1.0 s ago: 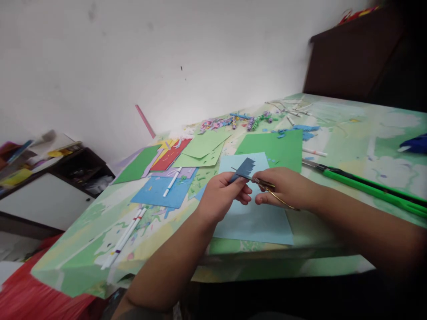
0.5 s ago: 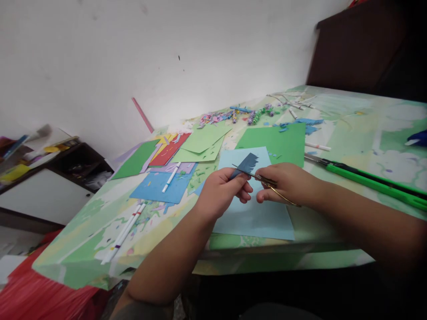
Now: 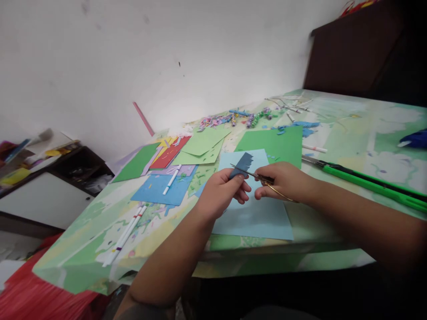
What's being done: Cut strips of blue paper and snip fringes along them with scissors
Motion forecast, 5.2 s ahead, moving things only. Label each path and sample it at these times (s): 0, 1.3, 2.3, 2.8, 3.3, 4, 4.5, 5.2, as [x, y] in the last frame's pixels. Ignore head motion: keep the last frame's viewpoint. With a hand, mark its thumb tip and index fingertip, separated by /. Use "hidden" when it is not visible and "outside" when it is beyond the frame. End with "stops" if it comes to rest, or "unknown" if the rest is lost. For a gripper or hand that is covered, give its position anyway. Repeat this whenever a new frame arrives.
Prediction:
left hand: [244, 176]/[247, 180] [245, 180]/[249, 191] [245, 179]/[249, 183] [245, 179]/[248, 184] [247, 181]/[249, 187] [244, 173]/[244, 181] stops
right hand: [251, 196]/[264, 187] [252, 200]/[257, 188] [251, 196]/[265, 188] [252, 198]/[260, 191] [252, 202]/[264, 191] [252, 195]/[256, 191] [248, 196]/[251, 191] [248, 198]/[250, 193]

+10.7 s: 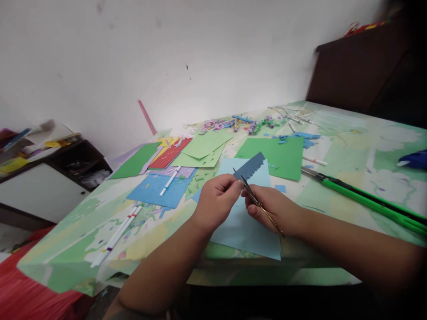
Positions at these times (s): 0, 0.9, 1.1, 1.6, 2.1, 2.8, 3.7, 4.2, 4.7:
gold-handled scissors: [254, 197] [253, 196] [254, 196] [254, 198] [266, 184] [272, 165] stops
blue paper strip with jagged edge: [250, 167] [256, 172] [257, 172] [244, 167] [235, 166] [255, 172] [247, 179] [249, 172] [243, 176]
left hand: [240, 183]/[242, 193] [242, 186]/[244, 197] [242, 185]/[246, 195] [232, 182]/[234, 191] [224, 180]/[221, 189] [242, 182]/[245, 169] [254, 187]/[251, 185] [262, 186]/[255, 176] [249, 179]/[247, 183]
right hand: [243, 209]/[246, 205] [242, 207]/[248, 205] [241, 207]/[249, 204] [243, 209]/[244, 202] [251, 193]/[254, 191] [262, 176]/[257, 164] [256, 176]/[259, 163] [260, 167]/[264, 161] [256, 175]/[261, 163]

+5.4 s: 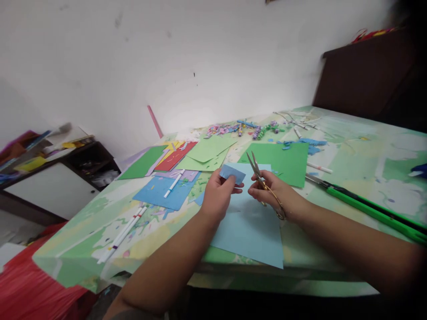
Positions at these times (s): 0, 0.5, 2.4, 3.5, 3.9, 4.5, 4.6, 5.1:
gold-handled scissors: [262, 182] [259, 190] [328, 125] [268, 170] [265, 172] [258, 174] [261, 174] [257, 189]
blue paper strip with jagged edge: [233, 174] [229, 168] [313, 138] stops
small blue paper strip: [199, 199] [199, 199] [199, 199] [206, 185] [242, 166] [236, 178] [234, 178] [231, 175]
left hand: [236, 177]/[235, 173] [232, 172]/[226, 177] [207, 212]/[194, 193] [211, 188]/[209, 188] [246, 176]/[245, 175] [249, 175]/[247, 184] [248, 177]/[245, 183] [242, 181]/[246, 188]
right hand: [247, 189]/[252, 182] [245, 195]/[249, 193] [309, 132]/[335, 127] [255, 177]/[259, 177] [250, 177]/[254, 174] [249, 180]/[251, 176] [250, 183]/[254, 179] [249, 201]/[253, 192]

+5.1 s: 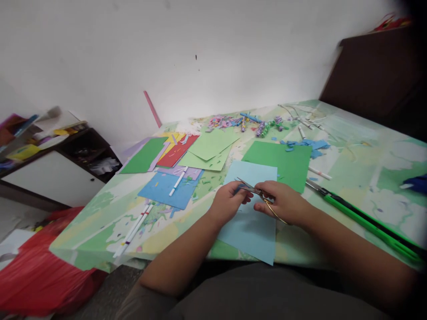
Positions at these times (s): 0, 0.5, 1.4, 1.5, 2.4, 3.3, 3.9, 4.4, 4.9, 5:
left hand: [248, 189]/[251, 195] [248, 193]/[251, 200] [250, 193]/[251, 198] [248, 190]/[249, 196] [252, 193]/[255, 201] [253, 197]/[254, 203] [252, 194]/[256, 200] [251, 196]/[253, 201] [253, 194]/[254, 199] [251, 192]/[251, 199]
right hand: [252, 207]/[256, 197] [252, 210]/[254, 199] [256, 213]/[258, 196] [255, 211]/[256, 193] [255, 213]/[256, 193] [259, 217]/[262, 199] [255, 213]/[255, 196] [256, 217]/[257, 200] [255, 213]/[259, 197] [256, 211]/[257, 195]

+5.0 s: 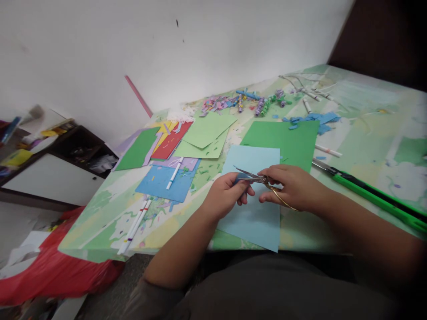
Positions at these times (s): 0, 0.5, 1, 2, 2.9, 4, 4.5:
gold-handled scissors: [265, 180] [267, 185] [267, 188] [265, 187] [267, 187] stops
left hand: [251, 180]/[251, 187] [252, 182]/[254, 193] [252, 184]/[253, 197] [254, 187]/[254, 193] [255, 187]/[257, 195] stops
right hand: [257, 200]/[258, 181] [258, 204]/[260, 188] [259, 208]/[261, 192] [261, 207]/[263, 189] [265, 210]/[262, 189] [266, 208]/[257, 178] [270, 210]/[258, 181]

